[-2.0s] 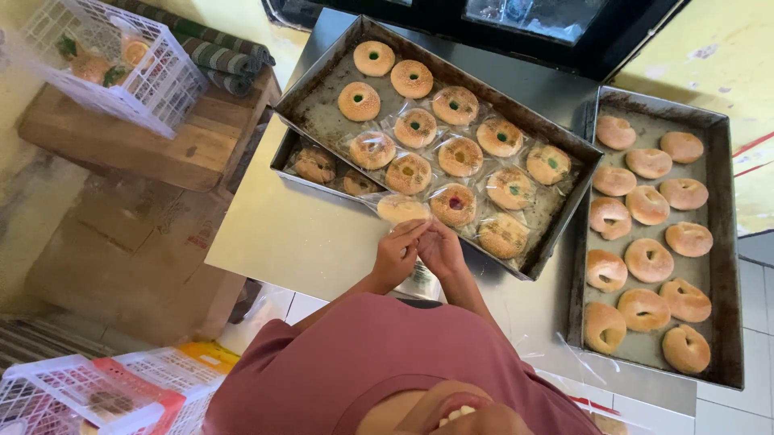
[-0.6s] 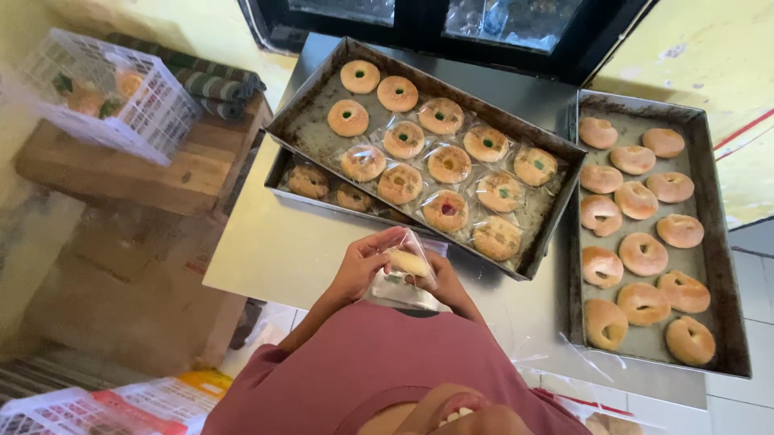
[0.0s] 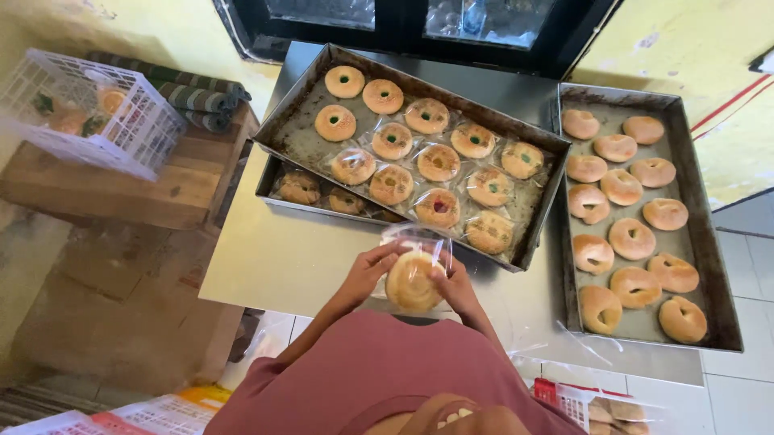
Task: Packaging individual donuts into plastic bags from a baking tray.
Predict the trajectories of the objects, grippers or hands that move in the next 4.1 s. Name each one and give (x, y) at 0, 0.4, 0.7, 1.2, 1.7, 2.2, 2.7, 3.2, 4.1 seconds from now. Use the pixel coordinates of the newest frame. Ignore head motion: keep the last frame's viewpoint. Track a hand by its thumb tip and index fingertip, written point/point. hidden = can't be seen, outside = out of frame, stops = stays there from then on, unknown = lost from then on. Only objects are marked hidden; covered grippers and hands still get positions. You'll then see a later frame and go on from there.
donut in a clear plastic bag: (415, 280) (413, 287) (421, 268) (429, 234) (431, 236) (431, 237) (438, 261) (411, 281) (403, 268)
left hand: (398, 261)/(406, 247) (398, 256)/(410, 255) (386, 237)/(404, 234) (397, 204)/(405, 211) (416, 193)/(417, 179) (426, 212)/(426, 198) (426, 238)/(428, 219) (398, 263)/(409, 255) (367, 231)/(380, 223)
right hand: (429, 267)/(423, 250) (432, 258)/(422, 261) (450, 237)/(440, 241) (455, 202)/(454, 201) (419, 189)/(420, 175) (434, 193)/(434, 187) (493, 190)/(487, 195) (512, 208)/(504, 210) (444, 255)/(441, 235)

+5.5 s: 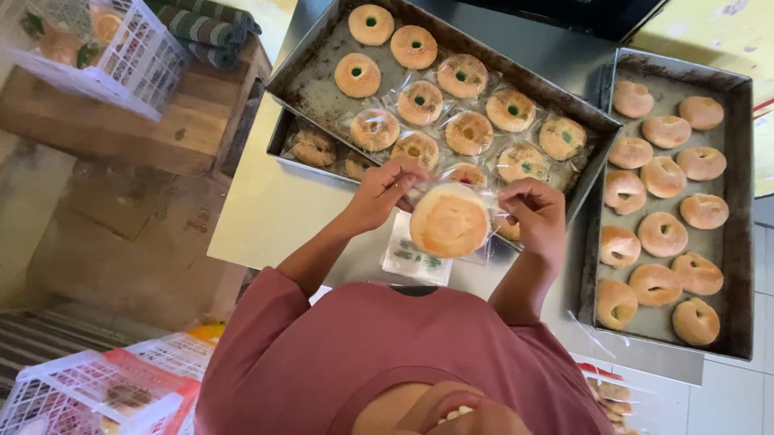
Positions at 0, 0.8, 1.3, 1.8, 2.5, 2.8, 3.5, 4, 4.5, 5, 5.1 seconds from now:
donut in a clear plastic bag: (449, 222) (408, 208) (334, 192) (301, 86) (309, 75) (318, 80) (299, 84) stops
left hand: (409, 176)/(422, 173) (371, 179)/(374, 164) (320, 173)/(327, 167) (266, 84)/(271, 81) (309, 85)/(300, 64) (312, 87)/(308, 71) (375, 266)/(385, 253) (374, 250)/(374, 250) (390, 239)/(392, 234) (400, 221)/(398, 199) (399, 235)/(403, 196)
right hand: (505, 200)/(505, 194) (460, 193)/(456, 186) (375, 186)/(375, 172) (332, 119)/(324, 110) (375, 164)/(374, 155) (509, 281)/(502, 270) (499, 350)/(508, 363) (551, 336)/(565, 331) (428, 243)/(441, 212) (415, 229)/(414, 222) (416, 224)/(416, 219)

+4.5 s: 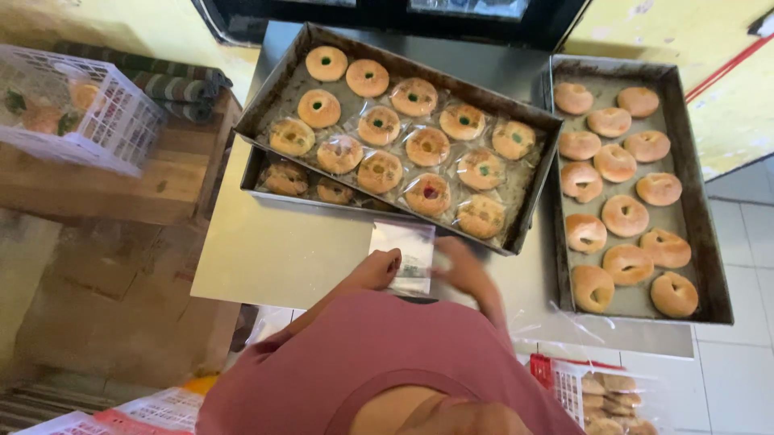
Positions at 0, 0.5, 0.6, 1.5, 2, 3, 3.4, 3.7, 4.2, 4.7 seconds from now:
clear plastic bag: (402, 255) (403, 249) (401, 249) (379, 216) (336, 199) (303, 188) (295, 215) (269, 230) (240, 212) (249, 207)
left hand: (393, 270)/(394, 265) (401, 252)/(396, 231) (402, 265)/(401, 228) (355, 232)/(356, 230) (332, 238)/(304, 196) (273, 204)/(262, 199) (287, 237)/(286, 230) (243, 233)/(240, 237) (208, 220)/(212, 207) (223, 227)/(228, 210)
right hand: (431, 270)/(438, 238) (417, 258)/(414, 251) (417, 252)/(416, 248) (382, 244)/(383, 243) (364, 221)/(363, 231) (328, 209)/(327, 204) (314, 199)/(312, 188) (316, 130)/(326, 115) (329, 89)/(347, 102) (334, 89)/(334, 84)

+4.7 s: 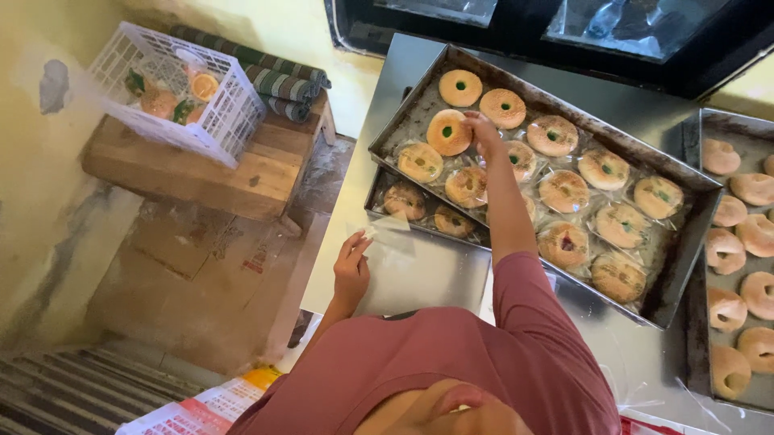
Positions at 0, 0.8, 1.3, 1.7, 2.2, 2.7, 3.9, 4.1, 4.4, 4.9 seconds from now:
donut with green filling: (449, 132) (476, 131) (450, 264) (461, 275) (489, 268) (502, 269) (489, 274) (476, 265) (480, 270) (481, 290)
clear plastic bag: (383, 236) (384, 234) (411, 232) (438, 235) (459, 250) (484, 251) (489, 267) (477, 264) (483, 270) (481, 280)
left hand: (359, 255)/(369, 240) (371, 251)/(377, 229) (408, 252)/(414, 224) (450, 268)/(444, 241) (462, 277)/(476, 258) (488, 292)/(515, 275) (479, 278)/(482, 247) (477, 271)/(470, 241) (471, 272)/(474, 244) (455, 268)/(474, 252)
right hand: (464, 117)/(462, 110) (500, 138)/(484, 123) (483, 250)/(456, 241) (493, 265)/(466, 250) (521, 264)/(490, 255) (546, 266)/(501, 256) (530, 275)/(494, 274) (511, 287)/(507, 273) (489, 292)/(509, 250) (478, 296)/(474, 272)

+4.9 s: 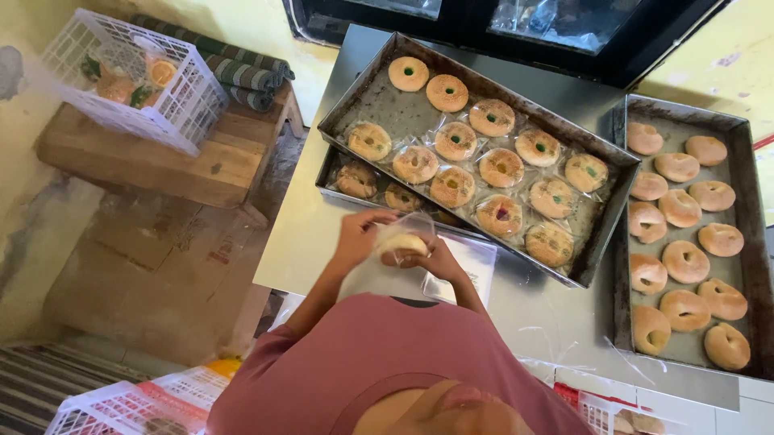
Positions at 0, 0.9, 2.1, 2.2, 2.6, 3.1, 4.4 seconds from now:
donut with green filling: (403, 249) (411, 255) (438, 267) (442, 266) (464, 251) (486, 258) (462, 268)
clear plastic bag: (405, 242) (412, 245) (440, 259) (444, 258) (463, 244) (484, 253) (463, 260)
left hand: (378, 229)/(394, 212) (396, 226)/(398, 230) (425, 246)/(435, 244) (424, 241)/(433, 242) (429, 217)/(439, 211) (464, 222)/(469, 199) (437, 239)/(449, 227)
right hand: (406, 259)/(402, 237) (434, 230)/(429, 228) (462, 242)/(459, 245) (471, 240)/(467, 243) (498, 226)/(499, 230) (480, 216)/(484, 202) (623, 214)/(615, 219)

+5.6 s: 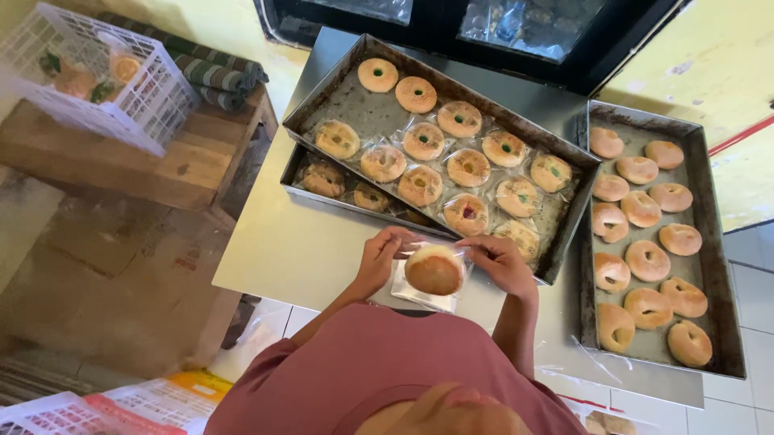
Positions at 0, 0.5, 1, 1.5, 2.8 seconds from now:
donut with green filling: (433, 271) (428, 271) (419, 266) (368, 137) (386, 101)
clear plastic bag: (433, 268) (428, 269) (419, 264) (368, 137) (386, 101)
left hand: (398, 237)/(411, 234) (389, 231)/(388, 236) (390, 237)/(386, 232) (358, 128)/(359, 127) (418, 127)/(411, 105)
right hand: (469, 255)/(461, 243) (473, 255)/(464, 255) (449, 256)/(474, 252) (453, 233)/(459, 229) (570, 381)/(566, 384)

